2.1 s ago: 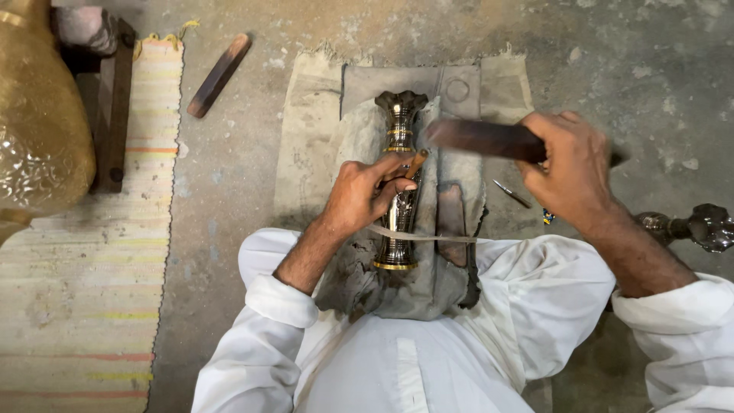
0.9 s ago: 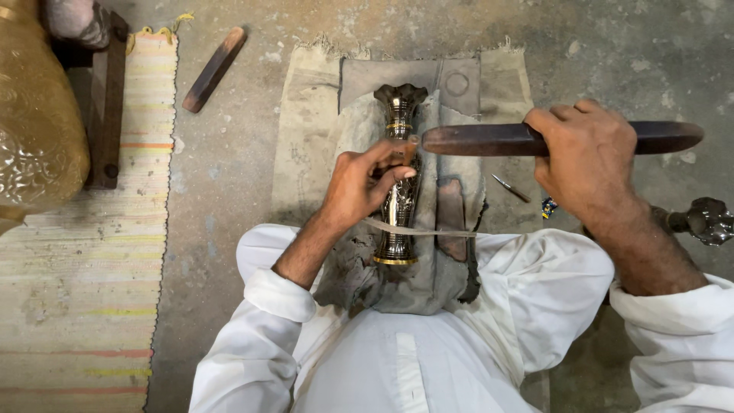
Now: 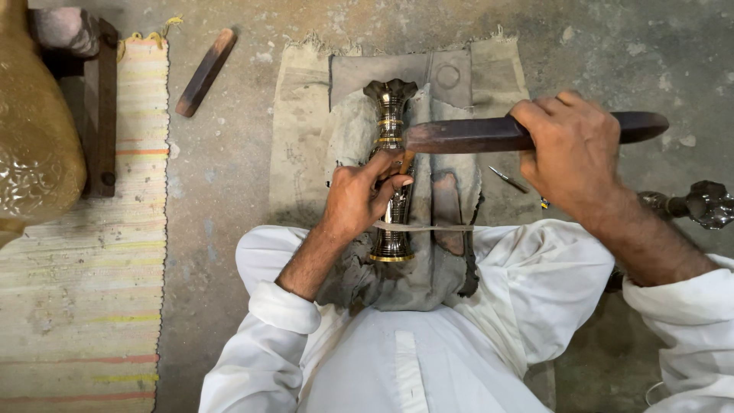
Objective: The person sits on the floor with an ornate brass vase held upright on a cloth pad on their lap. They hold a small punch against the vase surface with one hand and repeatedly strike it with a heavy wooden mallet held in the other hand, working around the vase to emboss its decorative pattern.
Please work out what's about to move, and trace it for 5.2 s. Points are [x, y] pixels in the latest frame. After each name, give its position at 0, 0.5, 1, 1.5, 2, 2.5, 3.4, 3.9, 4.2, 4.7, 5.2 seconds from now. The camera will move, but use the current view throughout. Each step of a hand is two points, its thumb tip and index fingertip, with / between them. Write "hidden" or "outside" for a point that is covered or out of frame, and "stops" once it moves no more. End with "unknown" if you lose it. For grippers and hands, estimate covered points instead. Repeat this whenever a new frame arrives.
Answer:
dark wooden mallet bar: [534, 132] [529, 129] [537, 107] [554, 92] [516, 139] [520, 134] [530, 117] [546, 139] [543, 130] [452, 246] [421, 268]
small wooden-handled punch: [406, 163] [411, 160] [412, 161] [406, 156] [411, 168] [412, 168] [415, 166] [412, 167] [410, 166] [378, 201] [365, 200]
left hand: [408, 179]/[400, 151] [411, 178]/[403, 152] [411, 180]/[405, 150] [408, 176]/[400, 145] [413, 183]/[402, 163] [412, 183]/[402, 162] [415, 183]/[407, 157] [413, 182]/[407, 156] [408, 181]/[402, 157] [395, 212]/[383, 194] [385, 205]/[371, 194]
right hand: [525, 140]/[521, 123] [519, 136]/[524, 126] [517, 132]/[533, 118] [523, 123]/[540, 108] [510, 145]/[515, 134] [526, 146]/[519, 132] [526, 145]/[526, 130] [540, 142]/[537, 129] [534, 135]/[535, 122] [442, 257]/[441, 232] [423, 271]/[418, 254]

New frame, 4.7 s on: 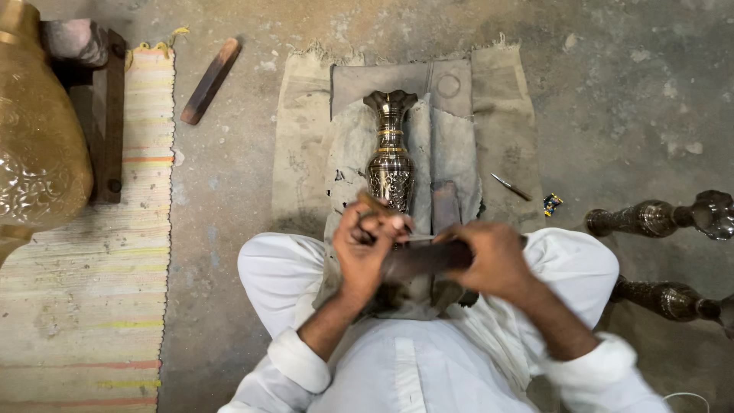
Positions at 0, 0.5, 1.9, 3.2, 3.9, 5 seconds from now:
dark wooden mallet bar: [453, 255] [422, 276] [514, 115] [529, 116] [512, 152] [517, 160]
small wooden-handled punch: [378, 209] [366, 208] [381, 188] [383, 187] [401, 177] [412, 179]
left hand: [396, 220]/[384, 202] [386, 213]/[372, 202] [399, 192]/[380, 185] [400, 194]/[383, 176] [410, 194]/[404, 169] [410, 196]/[404, 169]
right hand: [443, 265]/[443, 240] [424, 279]/[419, 262] [490, 126]/[483, 108] [508, 122]/[501, 111] [509, 166]/[511, 149] [513, 165]/[518, 151]

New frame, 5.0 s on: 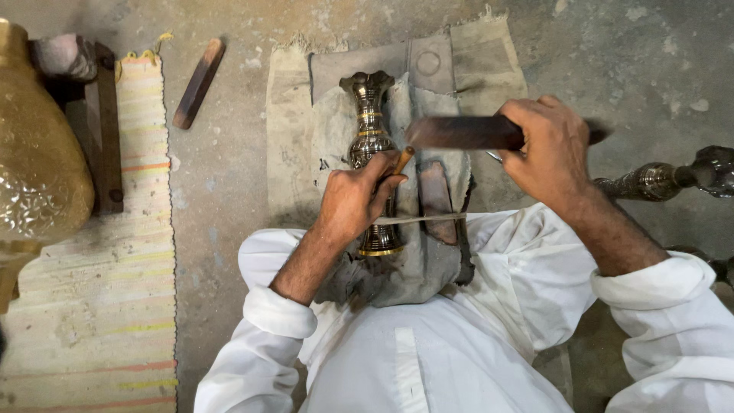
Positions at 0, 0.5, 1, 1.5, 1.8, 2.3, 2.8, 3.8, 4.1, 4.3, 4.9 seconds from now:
dark wooden mallet bar: [507, 133] [516, 115] [545, 103] [492, 153] [503, 151] [503, 151] [509, 159] [548, 136] [498, 178] [436, 252] [434, 257]
small wooden-handled punch: [401, 163] [402, 163] [400, 160] [404, 163] [413, 166] [415, 167] [416, 167] [416, 167] [361, 168] [345, 188] [336, 178]
left hand: [401, 180]/[393, 154] [401, 179]/[393, 153] [401, 177]/[393, 150] [404, 185]/[402, 156] [407, 186]/[404, 163] [409, 186]/[408, 162] [412, 187]/[410, 162] [410, 187]/[408, 162] [382, 174]/[373, 154] [362, 195]/[352, 182] [352, 185]/[340, 170]
right hand: [503, 139]/[507, 124] [501, 134]/[514, 121] [513, 129]/[523, 120] [486, 174]/[496, 152] [495, 167]/[510, 154] [502, 165]/[510, 151] [502, 164]/[510, 152] [514, 152]/[527, 142] [496, 194]/[499, 172] [423, 265]/[426, 233] [435, 264]/[432, 242]

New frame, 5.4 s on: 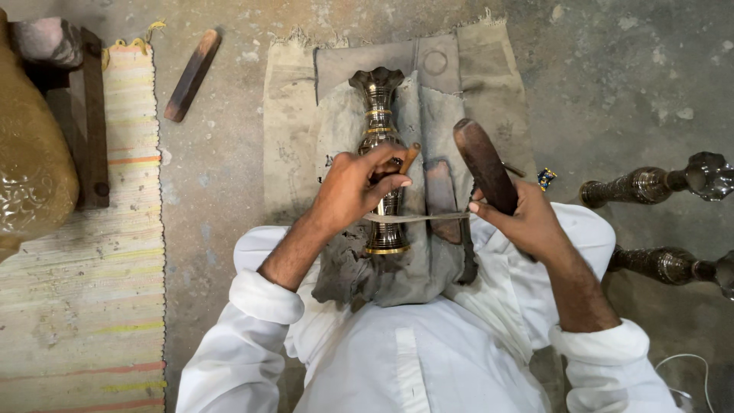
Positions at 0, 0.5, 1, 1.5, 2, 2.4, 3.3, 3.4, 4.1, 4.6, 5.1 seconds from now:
dark wooden mallet bar: [493, 178] [506, 142] [512, 144] [527, 131] [547, 145] [488, 179] [514, 175] [510, 173] [540, 154] [504, 170] [517, 180]
small wooden-handled punch: [407, 161] [411, 161] [411, 160] [414, 160] [397, 154] [358, 141] [423, 159] [425, 158] [427, 157] [428, 159] [426, 165]
left hand: [408, 182]/[405, 152] [410, 181]/[403, 155] [411, 180]/[405, 157] [412, 180]/[408, 155] [403, 175]/[401, 145] [371, 164]/[362, 137] [413, 180]/[419, 154] [413, 179]/[420, 153] [414, 179]/[421, 152] [416, 180]/[425, 152] [413, 185]/[425, 159]
right hand: [472, 206]/[479, 200] [508, 157]/[510, 141] [501, 152]/[515, 136] [506, 148]/[523, 132] [529, 151]/[527, 131] [469, 207]/[475, 198] [502, 187]/[514, 169] [501, 182]/[517, 166] [500, 170]/[517, 163] [501, 178]/[513, 163] [511, 183]/[523, 166]

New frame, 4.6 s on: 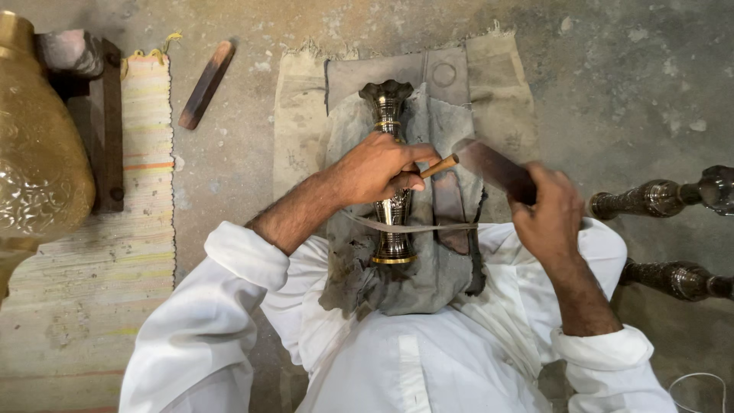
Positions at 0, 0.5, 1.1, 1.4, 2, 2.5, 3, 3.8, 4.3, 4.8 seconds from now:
dark wooden mallet bar: [513, 180] [526, 191] [495, 233] [488, 239] [484, 238] [507, 217] [525, 204] [499, 230] stops
small wooden-handled punch: [436, 169] [434, 175] [445, 177] [447, 189] [443, 174] [444, 174] [444, 176] [445, 189] stops
left hand: [424, 189]/[433, 162] [421, 195]/[433, 169] [433, 197]/[444, 172] [428, 204]/[446, 182] [427, 198]/[443, 170] [427, 196]/[437, 169] [426, 197]/[441, 170] [423, 206]/[439, 184] stops
right hand: [509, 188]/[521, 173] [519, 194]/[532, 177] [475, 248]/[481, 228] [467, 253]/[474, 237] [464, 251]/[472, 235] [494, 224]/[512, 200] [498, 223]/[516, 202] [477, 240]/[489, 228] [481, 244]/[499, 231] [488, 238]/[509, 224]

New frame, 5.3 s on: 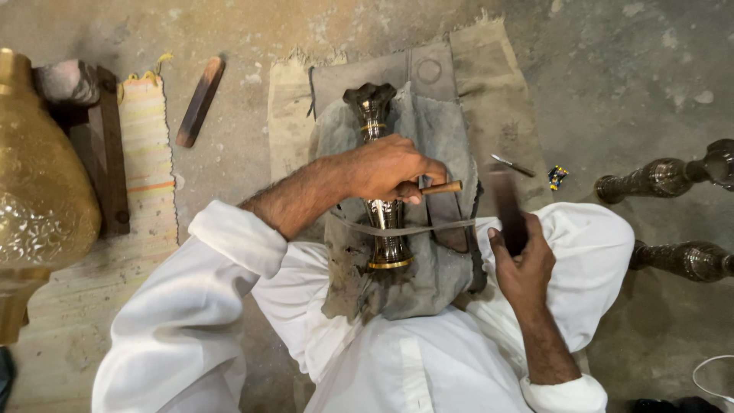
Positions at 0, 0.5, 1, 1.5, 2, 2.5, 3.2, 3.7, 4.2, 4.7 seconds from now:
dark wooden mallet bar: [512, 220] [530, 220] [548, 221] [531, 223] [510, 223] [480, 154] [517, 109] [539, 102] [509, 141] [522, 234]
small wooden-handled punch: [438, 188] [439, 191] [435, 193] [432, 196] [373, 173] [372, 187] [374, 186] [376, 186] [340, 201] [451, 235]
left hand: [419, 205]/[436, 184] [417, 206]/[433, 187] [418, 210]/[437, 189] [414, 207]/[428, 187] [390, 184]/[376, 165] [392, 189]/[369, 175] [390, 188]/[372, 177] [395, 187]/[375, 174] [358, 204]/[347, 202] [447, 250]/[445, 230]
right hand: [494, 229]/[511, 218] [498, 228]/[517, 218] [507, 227]/[526, 218] [499, 236]/[515, 214] [493, 223]/[488, 211] [471, 167]/[479, 136] [499, 126]/[473, 103] [505, 124]/[478, 96] [502, 170]/[513, 146] [493, 220]/[497, 227]

